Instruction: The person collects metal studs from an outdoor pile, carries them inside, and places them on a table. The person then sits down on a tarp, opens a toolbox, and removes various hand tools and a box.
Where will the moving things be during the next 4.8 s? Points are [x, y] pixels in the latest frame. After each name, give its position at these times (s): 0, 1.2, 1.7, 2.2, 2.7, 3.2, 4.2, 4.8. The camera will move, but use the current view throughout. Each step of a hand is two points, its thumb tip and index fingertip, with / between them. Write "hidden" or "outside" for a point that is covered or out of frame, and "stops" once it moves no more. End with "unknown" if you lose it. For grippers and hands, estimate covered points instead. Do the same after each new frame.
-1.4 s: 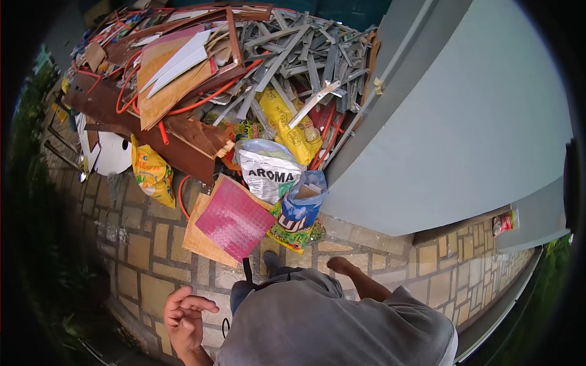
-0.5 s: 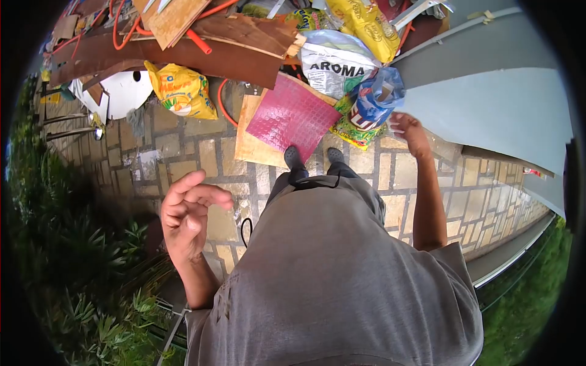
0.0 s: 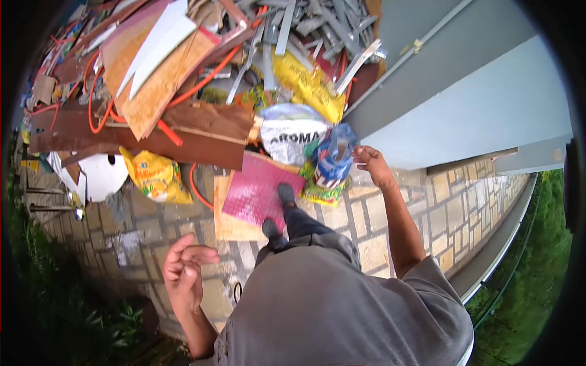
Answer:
short shiny metal strip: [358, 67] [377, 29] [396, 29] [360, 2] [355, 8] stops
long thin metal angle strip: hidden [321, 18] [321, 18] [321, 18] [312, 20] [315, 12] outside outside
left hand: [190, 269]/[190, 234] [193, 126]/[194, 117] [201, 108]/[202, 100] [215, 103]/[216, 100] [172, 117]/[177, 113] [178, 110]/[183, 106] [187, 96]/[191, 94] [199, 95]/[201, 92]
right hand: [358, 149]/[353, 150] [360, 25]/[362, 31] [389, 15]/[386, 20] [358, 20]/[362, 24] [313, 35]/[325, 33] [313, 18]/[311, 16] [327, 38]/[328, 30] [238, 32]/[245, 27]

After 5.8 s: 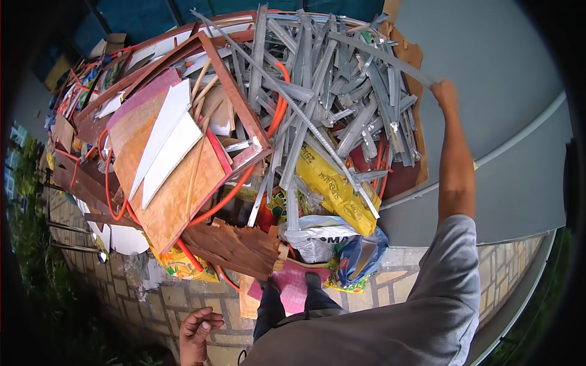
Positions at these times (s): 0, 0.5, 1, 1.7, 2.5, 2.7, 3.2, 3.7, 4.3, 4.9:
flat grey metal stud: [380, 57] [403, 92] [394, 88] [399, 101] stops
wide textured metal stud: hidden hidden hidden [365, 65] [355, 52] [364, 72] [308, 117] [151, 155] [90, 176] [52, 198]
left hand: [209, 323]/[210, 310] [226, 199]/[218, 185] [229, 135]/[224, 135] [231, 138]/[227, 131] [232, 140]/[227, 131] [231, 139]/[227, 131] [252, 124]/[273, 124] [176, 221]/[183, 203] [156, 292]/[152, 270] [143, 301]/[143, 292]
right hand: [432, 86]/[436, 93] [419, 143]/[417, 151] [401, 137]/[403, 144] [345, 70]/[353, 72] [375, 63]/[368, 67] [397, 105]/[384, 103] [340, 212]/[318, 190] [335, 87]/[333, 94] [329, 91]/[334, 95] [329, 94]/[329, 96]

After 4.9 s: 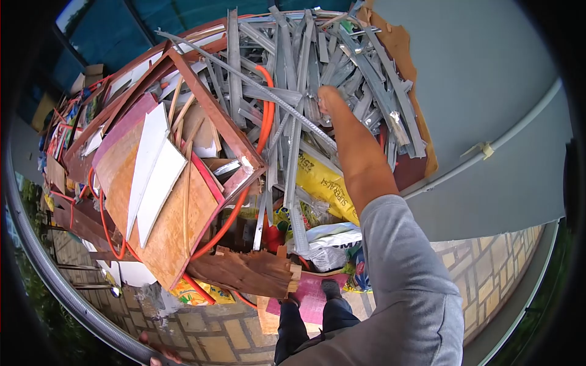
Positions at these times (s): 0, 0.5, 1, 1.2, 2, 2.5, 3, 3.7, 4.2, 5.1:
wide textured metal stud: [41, 265] [35, 252] [75, 193] [168, 169] [200, 206] [97, 233] [69, 256] [64, 253] [172, 222] [223, 242]
narrow blue-grey metal stud: [314, 69] [330, 64] [355, 105] [364, 112] [364, 106] [408, 91] [418, 108] stops
grey metal channel: hidden [316, 101] [316, 101] [316, 101] [316, 101] [316, 101] [314, 92] [361, 61] [376, 120] [214, 225]
left hand: [155, 357]/[154, 345] [140, 350]/[145, 338] [156, 312]/[156, 281] [199, 272]/[209, 248] [237, 286]/[244, 258] [156, 315]/[160, 285] [141, 338]/[143, 308] [139, 340]/[141, 311] [207, 292]/[218, 261] [224, 267]/[256, 243]
right hand: [318, 92]/[319, 94] [351, 103]/[346, 103] [397, 191]/[393, 193] [395, 215]/[391, 214] [379, 193]/[381, 182] [413, 151]/[420, 144] [317, 135]/[327, 135] [380, 56]/[376, 67] [419, 196]/[411, 191] [297, 319]/[298, 303]

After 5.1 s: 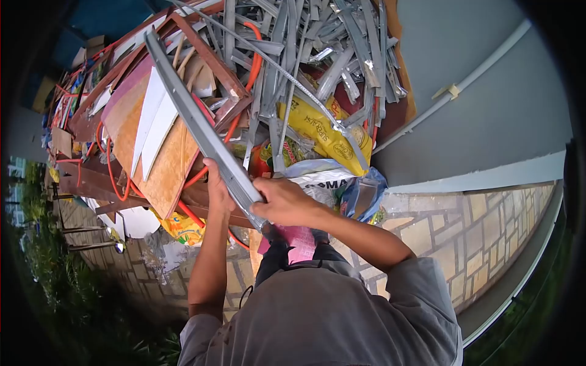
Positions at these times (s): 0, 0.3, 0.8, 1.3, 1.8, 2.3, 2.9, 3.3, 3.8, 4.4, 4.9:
wide textured metal stud: [206, 142] [199, 137] [189, 152] [178, 154] [176, 155] [168, 160] [146, 155] [146, 153] [140, 161] [177, 134] [169, 133]
grey metal channel: [200, 126] [193, 131] [194, 148] [184, 149] [182, 151] [173, 155] [151, 151] [152, 149] [144, 157] [179, 132] [167, 134]
metal stud with rusty inside: [357, 41] [357, 41] [357, 41] [357, 41] [303, 24] [299, 49] stops
thin bright metal strip: hidden hidden hidden hidden hidden [371, 60] [356, 37] [354, 56] stops
slim blue-grey metal channel: hidden hidden hidden hidden hidden hidden hidden [372, 67] [338, 19] [378, 92] [214, 46]
left hand: [204, 159]/[233, 147] [204, 166]/[231, 156] [195, 166]/[215, 170] [188, 172]/[203, 180] [184, 171]/[198, 179] [183, 185]/[196, 193] [168, 198]/[180, 203] [171, 199]/[184, 208] [161, 206]/[171, 205] [187, 174]/[198, 177] [165, 153]/[178, 160]
right hand: [257, 207]/[260, 195] [248, 210]/[251, 201] [344, 89]/[347, 95] [371, 100]/[377, 88] [311, 73]/[321, 64] [389, 88]/[395, 92] [361, 76]/[361, 77] [369, 75]/[366, 85] [339, 33]/[332, 43] [360, 144]/[358, 147] [243, 133]/[259, 118]

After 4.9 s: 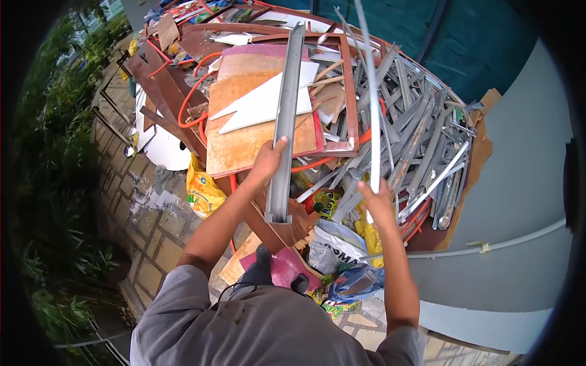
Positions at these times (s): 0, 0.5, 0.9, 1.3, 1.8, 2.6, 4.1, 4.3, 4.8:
wide textured metal stud: [286, 124] [297, 101] [290, 106] stops
grey metal channel: [287, 124] [297, 101] [294, 106] stops
slim blue-grey metal channel: [373, 101] [309, 87] [305, 106] stops
short blue metal stud: hidden hidden hidden [441, 197] [439, 198] [471, 233] [434, 134] stops
pair of blue and grey metal studs: hidden hidden hidden hidden hidden [464, 205] [452, 190] [446, 200] [445, 217]
left hand: [285, 138]/[281, 151] [298, 116]/[292, 128] [307, 133]/[301, 128] [298, 139]/[279, 131] [184, 196]/[173, 180] [214, 181]/[202, 164] [156, 225]/[149, 220] [169, 213]/[166, 209] [171, 203]/[170, 202]
right hand: [360, 182]/[370, 180] [304, 143]/[315, 146] [365, 182]/[367, 176] [431, 227]/[431, 229] [433, 217]/[434, 223] [465, 249]/[470, 259] [449, 211]/[448, 212] [430, 226]/[432, 227] [430, 260]/[432, 261]

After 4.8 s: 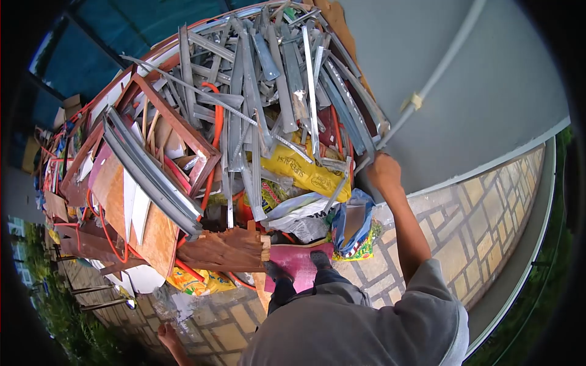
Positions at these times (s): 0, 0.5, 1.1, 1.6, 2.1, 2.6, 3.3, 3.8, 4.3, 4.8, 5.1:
pair of blue and grey metal studs: [348, 110] [349, 119] [342, 103] [367, 144] [371, 133] [266, 88] [247, 73] stops
tarnished metal stud: [363, 94] [363, 94] [363, 94] [363, 94] [363, 94] [363, 94] [341, 102] [351, 105] [268, 30] [299, 69] [299, 69]
small grey metal channel: hidden hidden hidden hidden hidden hidden [354, 100] [354, 100] [354, 100] [341, 90] [342, 87]
left hand: [167, 323]/[166, 322] [167, 310]/[166, 308] [170, 319]/[172, 321] [164, 313]/[166, 312] [160, 246]/[158, 232] [200, 281]/[188, 260] [213, 337]/[213, 337] [218, 328]/[212, 327] [207, 324]/[206, 323] [228, 345]/[227, 347] [227, 348]/[226, 350]
right hand: [372, 163]/[377, 161] [369, 175]/[374, 167] [344, 144]/[360, 126] [375, 181]/[377, 181] [380, 222]/[382, 205] [267, 122]/[279, 109] [341, 122]/[342, 125] [353, 150]/[354, 154] [276, 78]/[285, 78] [350, 108]/[355, 108] [352, 105]/[357, 105]

